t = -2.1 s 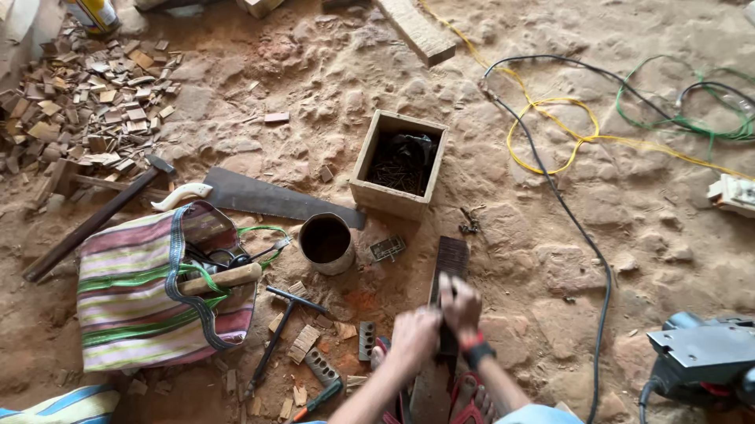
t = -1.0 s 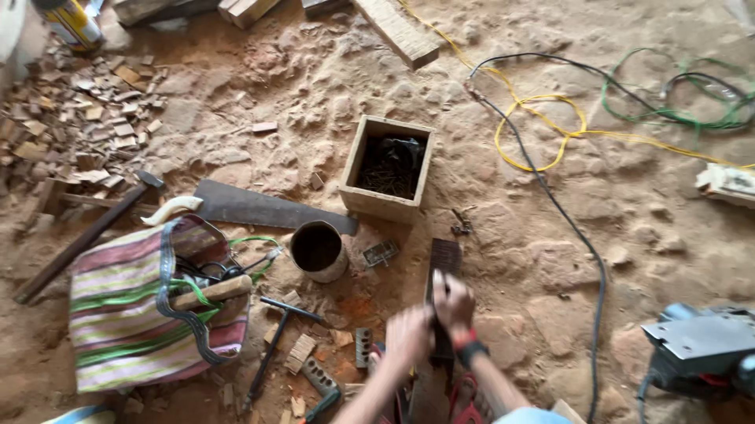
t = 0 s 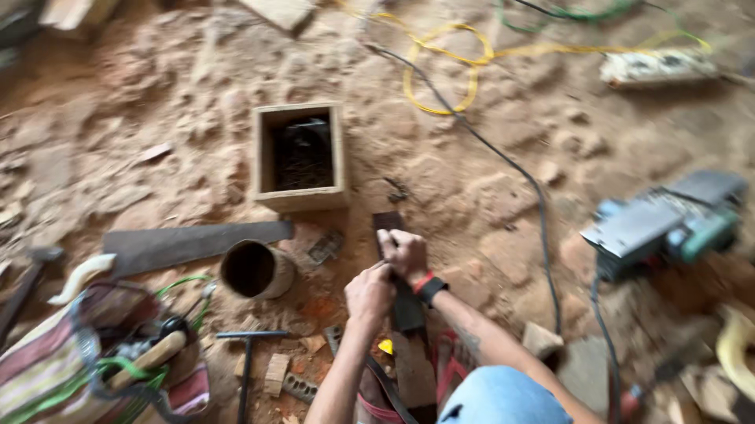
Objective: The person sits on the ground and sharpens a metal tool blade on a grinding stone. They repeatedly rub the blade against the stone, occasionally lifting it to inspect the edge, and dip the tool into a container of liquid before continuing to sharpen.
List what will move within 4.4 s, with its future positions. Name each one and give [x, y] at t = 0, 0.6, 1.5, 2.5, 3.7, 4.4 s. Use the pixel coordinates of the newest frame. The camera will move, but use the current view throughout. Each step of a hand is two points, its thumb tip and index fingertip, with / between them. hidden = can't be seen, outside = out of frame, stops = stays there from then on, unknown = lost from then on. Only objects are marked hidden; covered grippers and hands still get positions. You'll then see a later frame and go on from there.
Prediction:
flat metal tool blade: [388, 265] [383, 278] [393, 283] [387, 325] [392, 303] [390, 262]
left hand: [388, 282]/[394, 276] [382, 299]/[384, 282] [395, 303]/[397, 296] [393, 343]/[394, 333] [399, 322]/[399, 315] [392, 282]/[393, 281]
right hand: [381, 228]/[392, 244] [381, 244]/[390, 261] [384, 249]/[392, 262] [384, 287]/[396, 303] [395, 265]/[401, 279] [385, 227]/[396, 245]

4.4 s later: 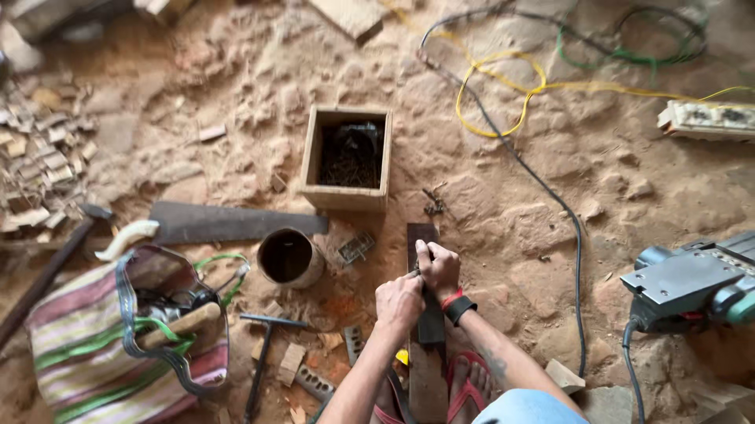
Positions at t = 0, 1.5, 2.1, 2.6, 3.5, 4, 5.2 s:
flat metal tool blade: [418, 273] [412, 333] [405, 316] [407, 336] [408, 302] [401, 282] [403, 317]
left hand: [416, 294]/[418, 293] [413, 356]/[413, 354] [407, 335]/[410, 326] [403, 351]/[404, 340] [406, 319]/[406, 314] [401, 297]/[398, 296] [401, 337]/[401, 323]
right hand: [419, 238]/[427, 257] [419, 296]/[422, 310] [415, 279]/[422, 296] [413, 295]/[421, 312] [409, 264]/[417, 285] [407, 246]/[413, 263] [408, 281]/[416, 298]

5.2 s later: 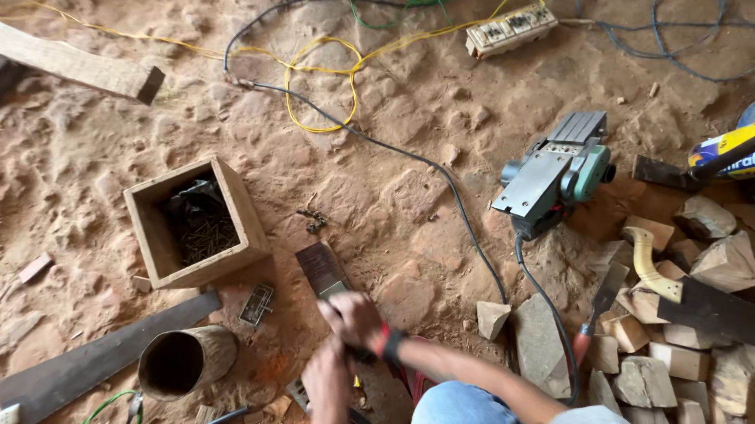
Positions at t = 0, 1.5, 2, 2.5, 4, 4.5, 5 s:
flat metal tool blade: [337, 337] [323, 297] [323, 295] [326, 302] [357, 348] [360, 346] [350, 333]
left hand: [349, 353]/[343, 340] [331, 314]/[330, 306] [329, 311]/[328, 308] [333, 318]/[333, 315] [371, 362]/[370, 357] [380, 354]/[375, 353] [365, 351]/[361, 339]
right hand: [321, 304]/[338, 314] [304, 264]/[320, 274] [303, 265]/[320, 276] [311, 271]/[326, 283] [343, 312]/[362, 323] [343, 315]/[360, 325] [335, 301]/[351, 307]

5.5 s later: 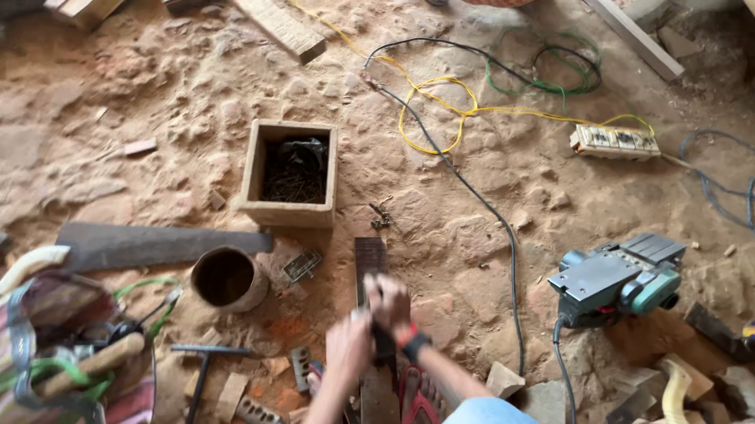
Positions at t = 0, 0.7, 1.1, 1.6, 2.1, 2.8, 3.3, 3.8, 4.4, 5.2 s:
flat metal tool blade: [363, 311] [363, 354] [366, 307] [369, 282] [368, 278] [361, 301] [358, 287] [361, 287] [363, 284] [362, 341]
left hand: [364, 331]/[368, 319] [367, 374]/[373, 352] [366, 324]/[369, 317] [371, 302]/[372, 299] [366, 300]/[370, 293] [362, 324]/[364, 316] [355, 308]/[363, 295] [357, 309]/[361, 305] [360, 304]/[361, 302] [374, 352]/[372, 346]
right hand: [367, 278]/[378, 296] [371, 313]/[380, 332] [366, 272]/[374, 285] [368, 251]/[374, 265] [366, 246]/[373, 262] [362, 274]/[374, 289] [360, 258]/[370, 272] [361, 259]/[367, 271] [361, 254]/[367, 268] [367, 301]/[375, 313]

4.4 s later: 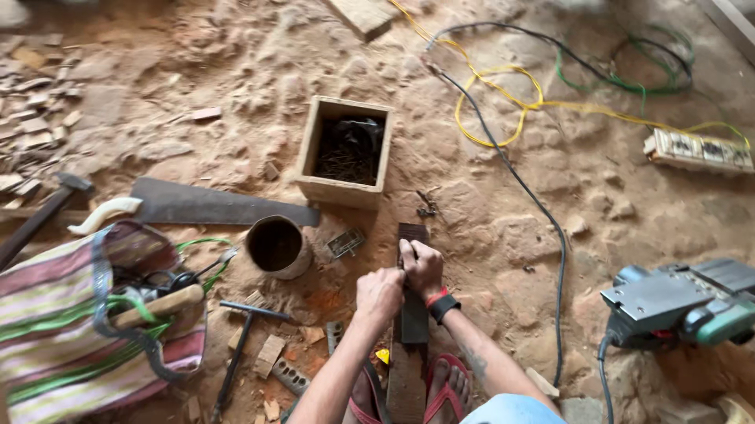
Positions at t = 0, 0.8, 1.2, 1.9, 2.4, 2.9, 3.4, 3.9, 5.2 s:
flat metal tool blade: [402, 270] [395, 325] [400, 287] [395, 331] [399, 314] [403, 296] [402, 276] [398, 273] [391, 304]
left hand: [397, 289]/[397, 287] [405, 338]/[404, 332] [402, 304]/[403, 302] [403, 349]/[404, 341] [408, 340]/[415, 321] [400, 312]/[409, 302] [401, 300]/[407, 280] [397, 290]/[399, 285] [396, 297]/[396, 292]
right hand: [404, 240]/[408, 255] [404, 287]/[411, 300] [404, 254]/[413, 270] [405, 297]/[413, 312] [407, 282]/[416, 297] [406, 266]/[415, 279] [403, 248]/[414, 265] [399, 241]/[408, 258] [397, 273]/[404, 287]

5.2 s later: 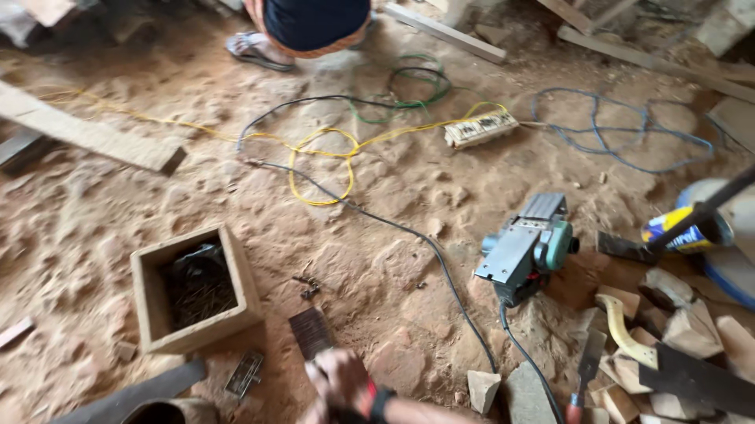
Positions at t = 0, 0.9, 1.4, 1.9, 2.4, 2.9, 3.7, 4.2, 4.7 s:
flat metal tool blade: [323, 398] [311, 370] [309, 380] [315, 395] outside outside [310, 379] [313, 398] [322, 417]
left hand: [327, 385]/[325, 381] [318, 390]/[317, 376] [318, 397]/[314, 393] [322, 413]/[321, 396] outside outside [316, 399]/[313, 393] [322, 419]/[317, 407] outside
right hand: [310, 367]/[325, 373] [290, 336]/[308, 345] [295, 348]/[310, 356] [301, 358]/[316, 366] [315, 385]/[333, 396] [324, 400]/[344, 410] [291, 346]/[309, 357] [297, 367]/[303, 367] [312, 378]/[330, 389]

